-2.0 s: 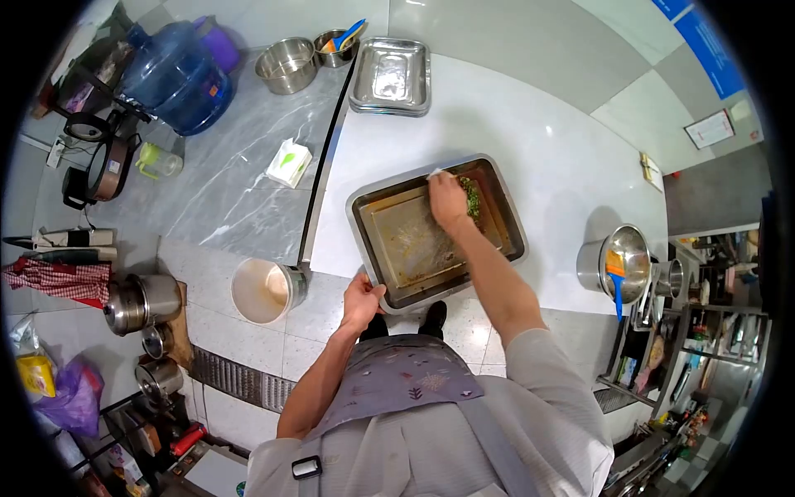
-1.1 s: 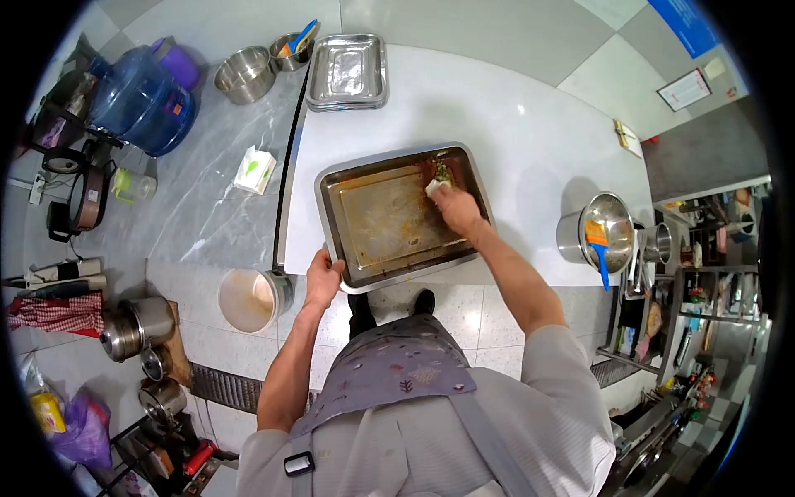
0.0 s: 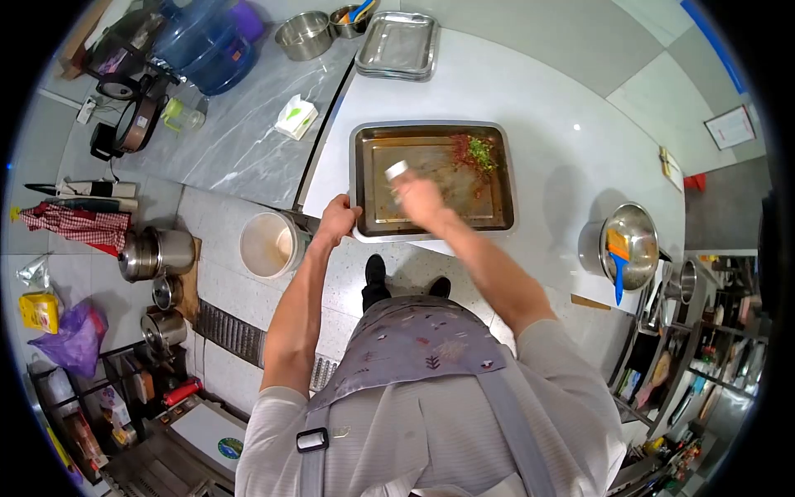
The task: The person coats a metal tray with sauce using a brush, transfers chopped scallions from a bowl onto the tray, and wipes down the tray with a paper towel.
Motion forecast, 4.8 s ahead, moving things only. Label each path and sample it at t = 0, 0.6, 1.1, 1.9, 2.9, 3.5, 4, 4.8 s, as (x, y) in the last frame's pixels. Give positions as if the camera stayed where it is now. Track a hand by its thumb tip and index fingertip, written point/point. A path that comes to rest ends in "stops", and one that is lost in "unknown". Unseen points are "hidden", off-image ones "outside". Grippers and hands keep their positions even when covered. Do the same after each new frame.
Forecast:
large rectangular metal tray: (431, 180) (431, 180) (431, 179) (433, 183) (432, 183) (434, 185) (436, 186) (502, 280)
sauce-stained folded paper towel: (397, 171) (418, 199) (395, 206) (432, 219) (481, 166) (459, 167) (452, 144) (548, 260)
pile of chopped scallions and chili bits: (476, 153) (476, 153) (476, 153) (476, 153) (476, 151) (482, 152) (486, 151) (573, 295)
left hand: (360, 209)/(356, 209) (359, 209)/(353, 210) (360, 209)/(356, 209) (358, 209)/(358, 206) (355, 210)/(350, 207) (357, 209)/(351, 206) (369, 208)/(369, 202) (414, 252)/(429, 244)
right hand: (407, 193)/(403, 189) (420, 192)/(417, 188) (410, 210)/(405, 205) (441, 218)/(435, 219) (489, 171)/(490, 172) (470, 180)/(469, 175) (452, 162)/(454, 158) (529, 284)/(532, 279)

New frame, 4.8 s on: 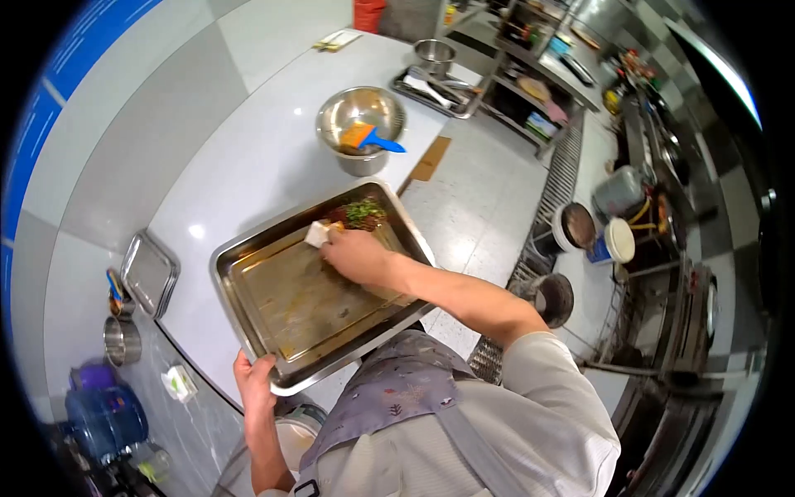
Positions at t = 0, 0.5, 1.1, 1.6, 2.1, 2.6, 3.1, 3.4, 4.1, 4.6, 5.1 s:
large rectangular metal tray: (323, 286) (483, 259) (474, 230) (321, 382) (263, 481) (238, 478) (227, 475) (220, 475) (237, 430) (436, 288) (558, 197)
sauce-stained folded paper towel: (320, 234) (511, 232) (498, 201) (317, 352) (234, 472) (216, 473) (205, 467) (196, 463) (194, 395) (424, 224) (547, 177)
white paper towel sheet: hidden hidden hidden hidden hidden (170, 385) (143, 379) (149, 378) (218, 410) (429, 253) (545, 193)
pile of chopped scallions and chili bits: (360, 215) (532, 224) (516, 189) (314, 339) (213, 460) (192, 462) (183, 455) (176, 452) (195, 386) (474, 218) (592, 171)
left hand: (271, 358)/(267, 344) (422, 282)/(426, 270) (445, 275)/(445, 265) (333, 446)/(322, 436) outside outside outside outside (260, 483)/(250, 478) (394, 363)/(392, 350) (520, 214)/(521, 207)
right hand: (337, 259)/(335, 253) (536, 222)/(533, 214) (508, 170)/(503, 166) (321, 299)/(313, 293) (167, 391)/(172, 389) (168, 386)/(174, 377) (136, 375)/(141, 374) (142, 377)/(146, 375) (231, 413)/(225, 402) (444, 249)/(439, 242) (553, 193)/(551, 187)

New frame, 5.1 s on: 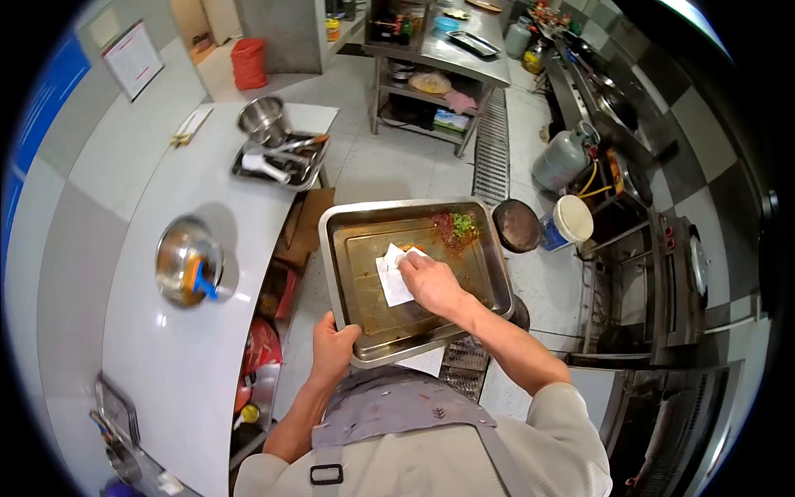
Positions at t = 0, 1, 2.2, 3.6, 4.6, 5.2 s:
large rectangular metal tray: (415, 280) (432, 66) (297, 38) (209, 31) (161, 63) (126, 91)
white paper towel sheet: (396, 278) (400, 55) (287, 50) (199, 41) (153, 73) (120, 101)
pile of chopped scallions and chili bits: (457, 229) (447, 47) (298, 22) (212, 21) (158, 57) (122, 86)
left hand: (357, 328)/(359, 317) (408, 83)/(409, 78) (292, 53)/(290, 49) (201, 40)/(200, 41) (160, 68)/(158, 69) (129, 93)/(128, 96)
right hand: (409, 273)/(406, 265) (408, 55)/(405, 53) (291, 47)/(287, 48) (204, 41)/(200, 41) (157, 71)/(155, 73) (123, 98)/(120, 100)

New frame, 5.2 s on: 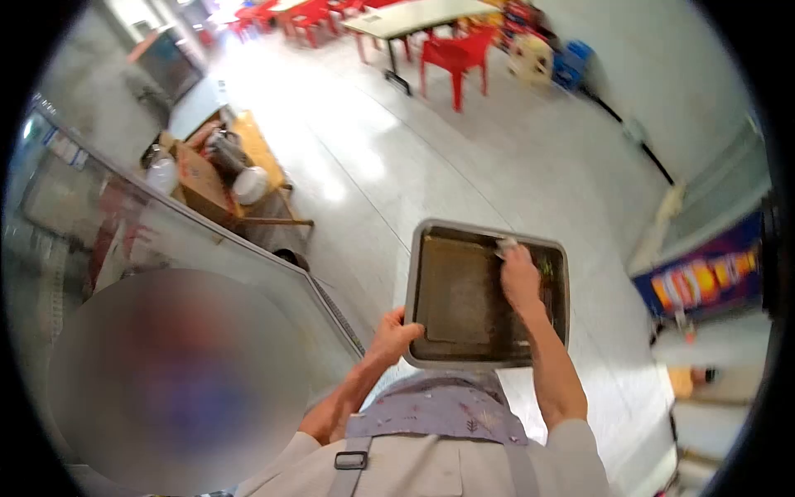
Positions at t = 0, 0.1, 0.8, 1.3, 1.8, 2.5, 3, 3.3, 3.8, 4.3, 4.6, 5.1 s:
large rectangular metal tray: (486, 296) (481, 261) (414, 112) (363, 64) (321, 46) (273, 40) (259, 37) (250, 34) (243, 27) (238, 26) (232, 26) (227, 26)
white paper towel sheet: (507, 246) (510, 221) (416, 116) (368, 65) (332, 40) (285, 35) (267, 35) (255, 30) (230, 32) (239, 26) (238, 26) (231, 23)
pile of chopped scallions and chili bits: (544, 267) (538, 227) (437, 80) (384, 42) (334, 29) (285, 26) (269, 26) (258, 23) (250, 18) (245, 18) (238, 19) (232, 18)
left hand: (420, 328)/(427, 314) (423, 299)/(430, 286) (375, 141)/(373, 137) (330, 81)/(331, 80) (295, 59)/(295, 59) (254, 51)/(255, 50) (244, 46)/(245, 46) (237, 42)/(238, 42) (231, 35)/(232, 34) (229, 32)/(229, 32) (224, 32)/(224, 32) (219, 31)/(219, 31)
right hand: (507, 262)/(507, 249) (510, 234)/(509, 225) (427, 122)/(423, 120) (377, 66)/(372, 65) (339, 39)/(335, 41) (289, 33)/(289, 34) (270, 34)/(269, 34) (257, 29)/(256, 30) (233, 32)/(232, 32) (241, 26)/(239, 27) (238, 25)/(239, 26) (232, 23)/(232, 24)

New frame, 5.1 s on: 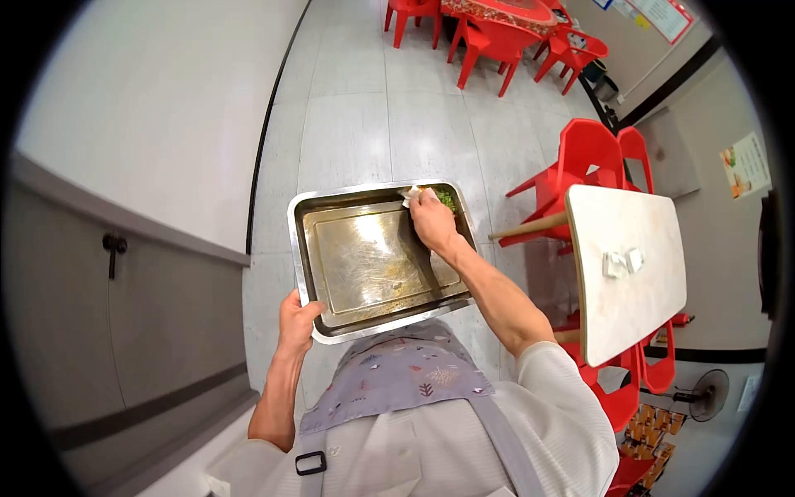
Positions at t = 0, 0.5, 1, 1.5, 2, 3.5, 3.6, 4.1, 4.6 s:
large rectangular metal tray: (383, 260) (376, 83) (355, 19) outside outside outside outside outside outside
white paper towel sheet: (412, 196) (366, 57) (359, 1) outside outside outside outside outside outside
pile of chopped scallions and chili bits: (445, 201) (414, 56) (382, 2) outside hidden outside outside outside outside
left hand: (322, 306)/(323, 290) (327, 104)/(330, 97) (321, 32)/(323, 29) outside outside outside outside outside outside
right hand: (418, 212)/(416, 206) (367, 66)/(365, 64) (357, 7)/(355, 3) outside outside outside outside outside outside

